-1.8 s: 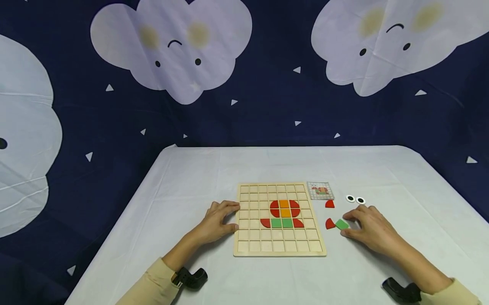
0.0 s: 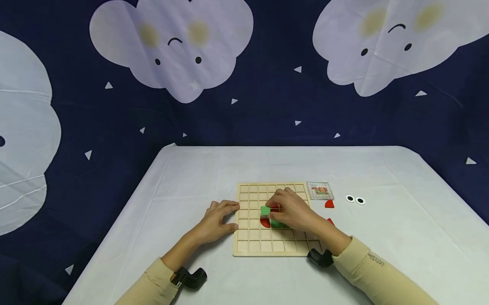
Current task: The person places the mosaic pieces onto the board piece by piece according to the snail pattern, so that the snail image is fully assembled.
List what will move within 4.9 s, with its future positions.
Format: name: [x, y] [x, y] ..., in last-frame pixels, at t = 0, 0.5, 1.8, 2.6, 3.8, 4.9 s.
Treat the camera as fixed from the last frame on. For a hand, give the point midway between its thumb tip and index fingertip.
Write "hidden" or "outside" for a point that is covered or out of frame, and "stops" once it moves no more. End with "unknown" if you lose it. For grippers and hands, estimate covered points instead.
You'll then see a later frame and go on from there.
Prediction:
red quarter-circle tile: [329, 204] [329, 204] [329, 204] [329, 204] [330, 208] [304, 201]
right hand: [268, 213] [265, 213] [274, 208] [335, 203] [333, 209] [305, 202]

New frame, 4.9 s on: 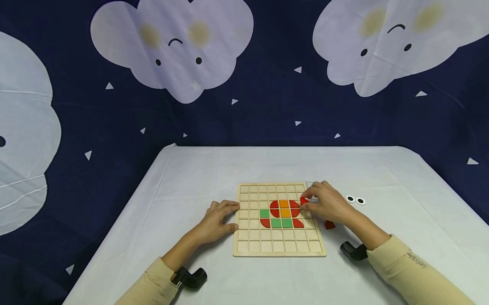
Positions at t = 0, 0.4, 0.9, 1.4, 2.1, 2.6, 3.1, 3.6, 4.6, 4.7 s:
red quarter-circle tile: [304, 202] [273, 199] [263, 202] stops
red quarter-circle tile: [329, 225] [329, 225] [329, 225] [329, 225] [329, 225] [329, 225] [329, 223] [330, 224] [274, 202] [268, 202]
right hand: [305, 203] [272, 202] [261, 205] [261, 206] [277, 197] [321, 212] [330, 224] [333, 225] [277, 203] [270, 203]

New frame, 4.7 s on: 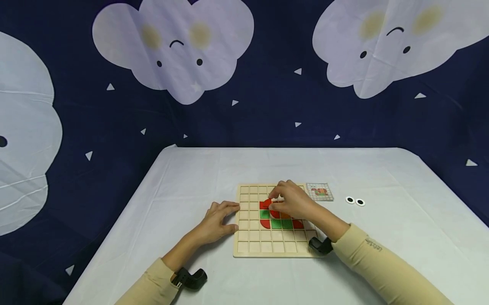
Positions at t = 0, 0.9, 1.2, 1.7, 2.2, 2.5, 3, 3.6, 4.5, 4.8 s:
red quarter-circle tile: [267, 202] [254, 204] stops
round black-and-white eye tile: [350, 200] [350, 200] [350, 200] [350, 200] [350, 200] [350, 199] [350, 199] [350, 199] [286, 192] [270, 191]
right hand: [270, 204] [257, 206] [256, 207] [260, 201] [315, 188] [339, 191] [349, 198] [351, 200] [286, 193] [269, 194]

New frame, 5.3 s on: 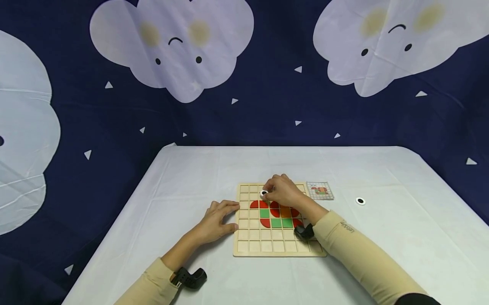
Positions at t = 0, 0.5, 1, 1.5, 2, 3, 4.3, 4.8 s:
round black-and-white eye tile: [360, 201] [360, 201] [360, 201] [360, 201] [360, 201] [360, 201] [261, 190] [254, 193]
right hand: [263, 196] [263, 197] [264, 195] [300, 184] [348, 192] [361, 201] [261, 192] [253, 195]

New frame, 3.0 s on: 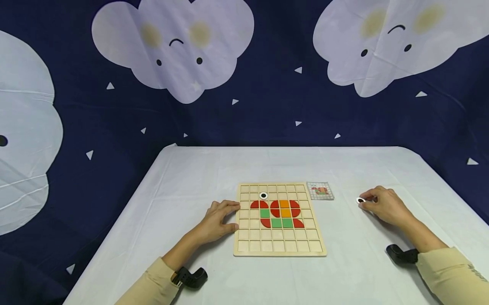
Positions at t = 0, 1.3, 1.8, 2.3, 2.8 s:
round black-and-white eye tile: [361, 201] [262, 190] [254, 193] stops
right hand: [362, 201] [261, 192] [253, 195] stops

